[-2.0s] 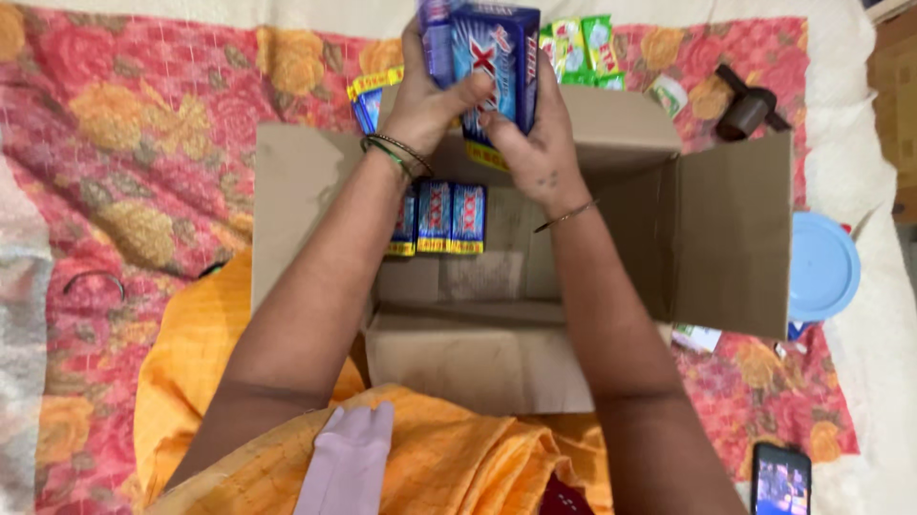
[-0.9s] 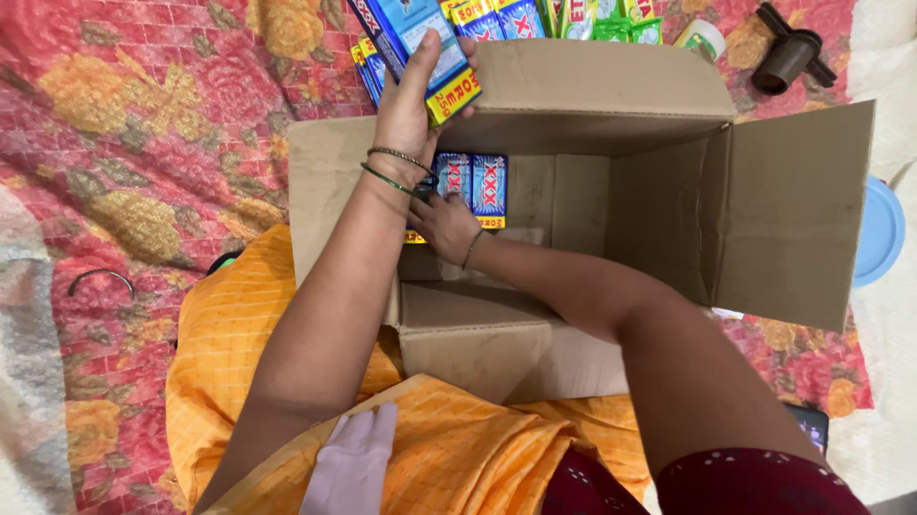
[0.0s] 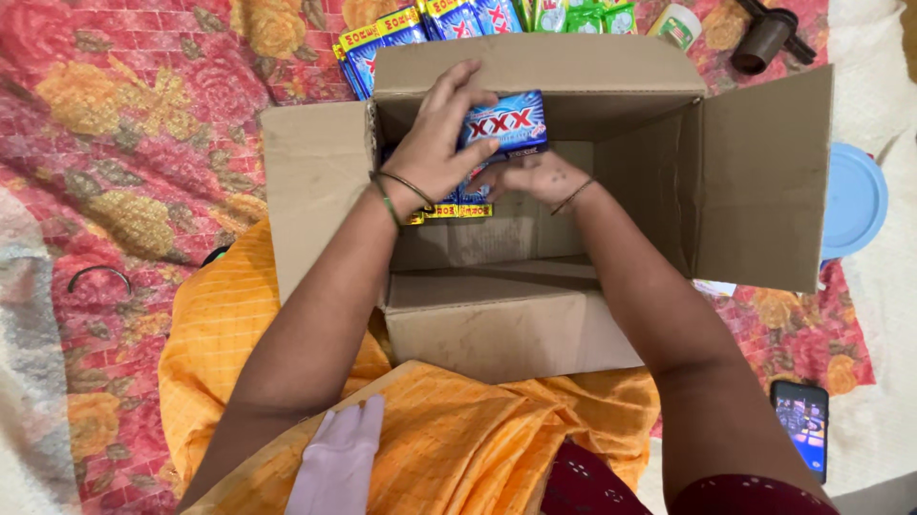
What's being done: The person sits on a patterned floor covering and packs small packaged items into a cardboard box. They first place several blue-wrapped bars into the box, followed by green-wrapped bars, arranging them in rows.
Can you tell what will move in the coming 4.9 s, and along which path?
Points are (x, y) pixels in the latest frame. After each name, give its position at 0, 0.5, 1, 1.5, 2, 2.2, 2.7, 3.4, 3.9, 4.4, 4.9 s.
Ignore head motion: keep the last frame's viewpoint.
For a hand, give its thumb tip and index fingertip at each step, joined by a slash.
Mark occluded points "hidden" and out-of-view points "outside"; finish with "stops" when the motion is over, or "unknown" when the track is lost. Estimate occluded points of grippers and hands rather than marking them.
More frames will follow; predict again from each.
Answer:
blue XXX soap bar: (500, 124) (495, 160) (466, 174) (449, 176) stops
left hand: (497, 141)/(493, 100) (480, 143)/(496, 109) (487, 146)/(496, 111) (484, 144)/(493, 109) (481, 148)/(489, 114) (482, 147)/(489, 113) outside (436, 74)/(411, 49) (441, 78)/(423, 44) (446, 62)/(414, 63) (444, 75)/(432, 56)
right hand: (493, 175)/(477, 165) (490, 186)/(475, 177) (457, 197)/(449, 177) (444, 243)/(445, 236) (433, 253)/(428, 246) (433, 252)/(423, 240) (488, 49)/(474, 47) (450, 51)/(453, 39) (449, 48)/(453, 34) (449, 50)/(452, 41) (446, 55)/(449, 41)

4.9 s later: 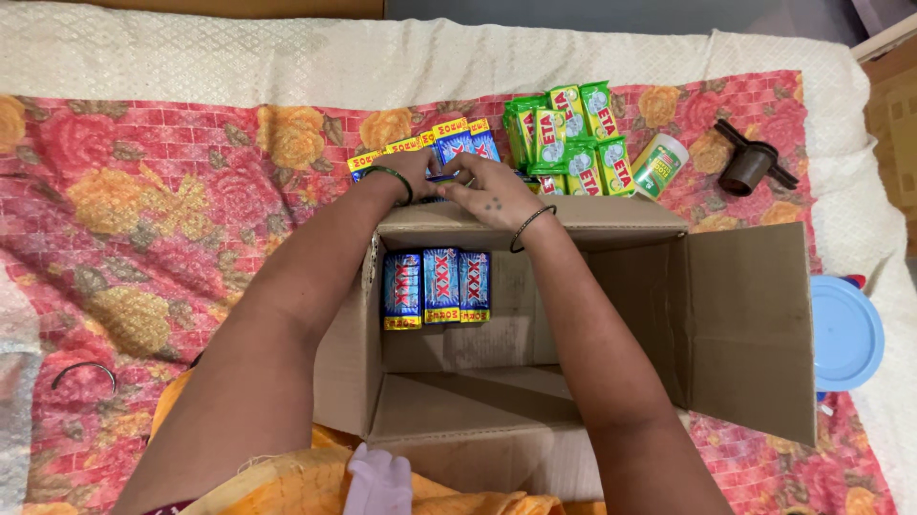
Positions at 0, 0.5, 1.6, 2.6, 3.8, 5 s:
blue XXX soap bar: hidden (409, 110) (482, 278) (476, 278) hidden hidden
blue XXX soap bar: hidden (402, 39) (492, 240) (506, 262) (486, 289) (479, 274)
left hand: (441, 193)/(431, 173) (365, 18)/outside (423, 218)/(443, 205) (464, 229)/(475, 212) (490, 281)/(457, 250) (493, 249)/(496, 219)
right hand: (440, 192)/(444, 176) (464, 158)/(462, 155) (487, 272)/(480, 250) (482, 298)/(481, 273) (496, 287)/(495, 257) (500, 284)/(490, 264)

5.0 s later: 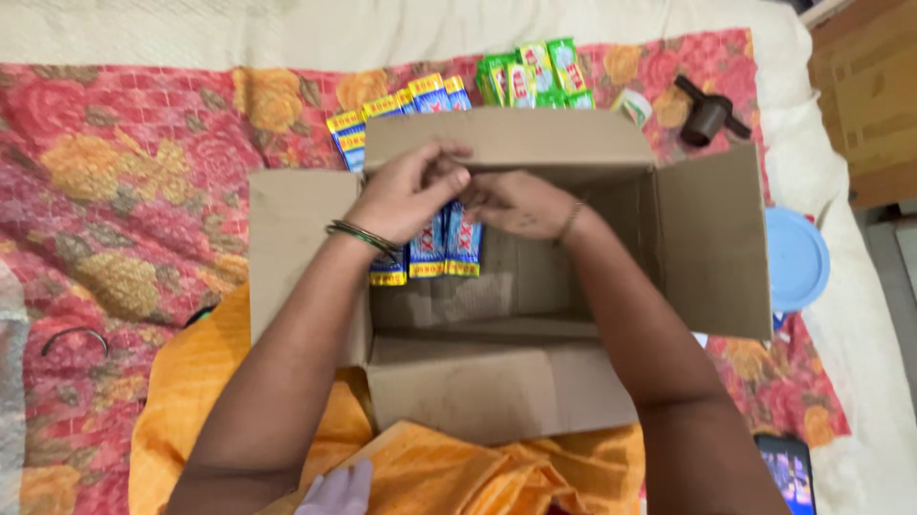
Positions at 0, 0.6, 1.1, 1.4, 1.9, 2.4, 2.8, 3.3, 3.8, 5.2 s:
blue XXX soap bar: hidden hidden hidden (427, 92) (429, 48) (424, 125) (425, 241) (417, 218) (421, 225) (421, 225)
left hand: (460, 178)/(462, 156) (434, 110)/(431, 71) (427, 130)/(420, 73) (422, 131)/(412, 65) (434, 108)/(415, 37) (424, 94)/(394, 55) (428, 197)/(422, 156) (432, 214)/(421, 164) (437, 217)/(431, 180) (471, 109)/(467, 100)
right hand: (470, 217)/(460, 203) (437, 112)/(436, 63) (431, 142)/(434, 67) (428, 112)/(434, 53) (423, 76)/(434, 41) (468, 118)/(490, 61) (418, 237)/(428, 221) (378, 232)/(371, 210) (373, 300)/(366, 286) (485, 158)/(488, 124)

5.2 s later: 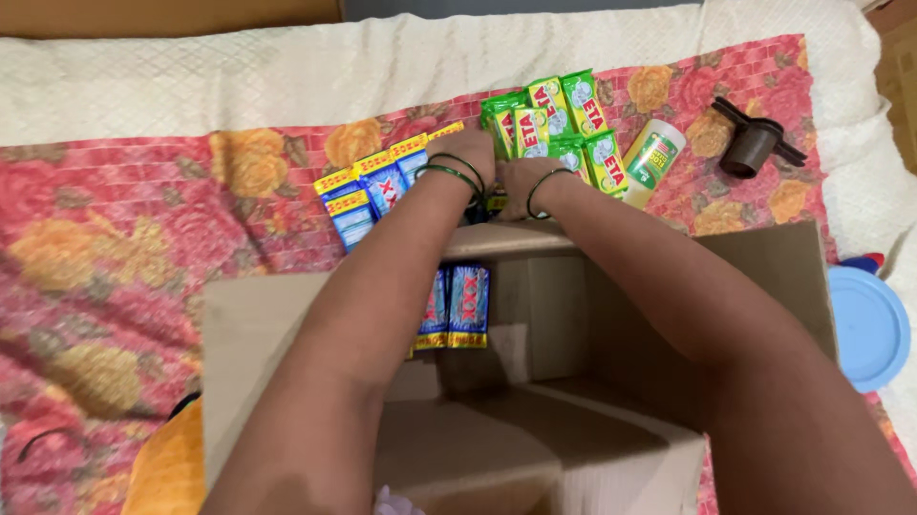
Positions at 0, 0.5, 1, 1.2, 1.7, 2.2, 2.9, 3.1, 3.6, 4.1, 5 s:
blue XXX soap bar: hidden hidden hidden (508, 157) (484, 429) outside outside (430, 479) (447, 395) (434, 419) (434, 419)
blue XXX soap bar: hidden hidden hidden (499, 160) (505, 143) (408, 245) (351, 251) (356, 255) (375, 263) (375, 266) (426, 303)
blue XXX soap bar: hidden hidden hidden (454, 203) (363, 244) (348, 345) (353, 333) (358, 335) (373, 343) (370, 347) (375, 362)
left hand: (486, 171)/(482, 158) (461, 218)/(461, 208) (467, 205)/(466, 198) (458, 190)/(444, 179) (322, 169)/(350, 160) (375, 275)/(341, 225) (376, 274)/(316, 231) (374, 270)/(321, 233) (402, 283)/(340, 240) (401, 287)/(336, 240) (413, 310)/(374, 259)
right hand: (503, 223)/(506, 180) (510, 227)/(485, 172) (500, 226)/(486, 191) (500, 200)/(504, 153) (566, 176)/(541, 151) (452, 265)/(431, 254) (492, 345)/(480, 314) (488, 335)/(491, 313) (437, 312)/(451, 294) (493, 275)/(504, 259) (439, 303)/(430, 258)

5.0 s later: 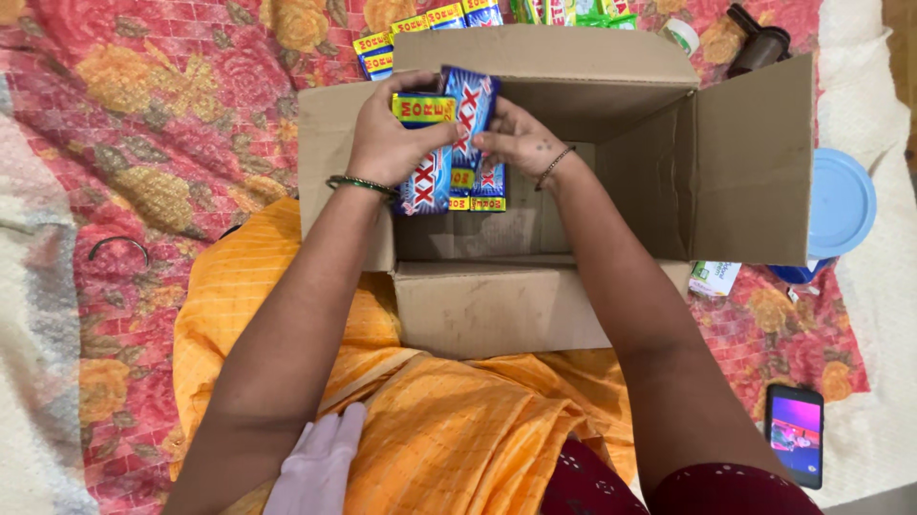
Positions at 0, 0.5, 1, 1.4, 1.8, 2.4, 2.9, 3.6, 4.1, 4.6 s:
blue XXX soap bar: (467, 123) (449, 167) (434, 171) (421, 174) stops
blue XXX soap bar: (424, 157) (425, 148) (431, 149) (449, 140) (504, 149) (453, 155) stops
left hand: (455, 127)/(423, 80) (450, 111)/(408, 82) (444, 101)/(416, 77) (427, 102)/(409, 78) (440, 112)/(420, 88) (443, 116)/(429, 96) (444, 116)/(432, 97) (443, 125)/(430, 107) (409, 15)/outside (395, 72)/(377, 19)
right hand: (473, 138)/(465, 103) (418, 172)/(414, 162) (452, 152)/(442, 127) (473, 174)/(461, 142) (521, 129)/(518, 106) (467, 155)/(476, 146) (443, 248)/(426, 241) (413, 250)/(397, 241) (467, 17)/(464, 22) (417, 74)/(407, 24)

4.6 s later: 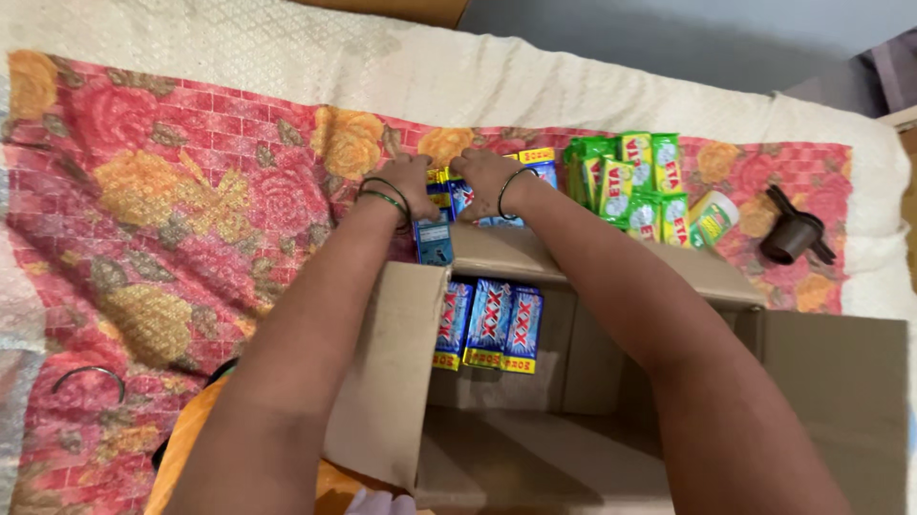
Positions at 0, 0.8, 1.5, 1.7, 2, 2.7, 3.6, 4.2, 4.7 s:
blue XXX soap bar: (466, 193) (460, 185) (698, 325) (672, 377) (635, 390) (536, 340) (546, 347) (559, 396) (559, 396)
blue XXX soap bar: (434, 193) (432, 192) (587, 245) (576, 301) (561, 376) (525, 333) (518, 336) (495, 327) (485, 297)
left hand: (437, 218)/(426, 161) (433, 230)/(415, 175) (572, 257)/(533, 204) (560, 299)/(547, 254) (551, 374)/(560, 340) (518, 345)/(513, 316) (517, 352)/(517, 324) (516, 390)/(526, 345) (505, 347)/(508, 317)
right hand: (460, 227)/(457, 176) (458, 193)/(436, 141) (640, 241)/(624, 209) (658, 290)/(620, 259) (638, 310)/(625, 296) (530, 298)/(535, 268) (485, 356)/(485, 311) (519, 315)/(512, 287) (461, 327)/(469, 304)

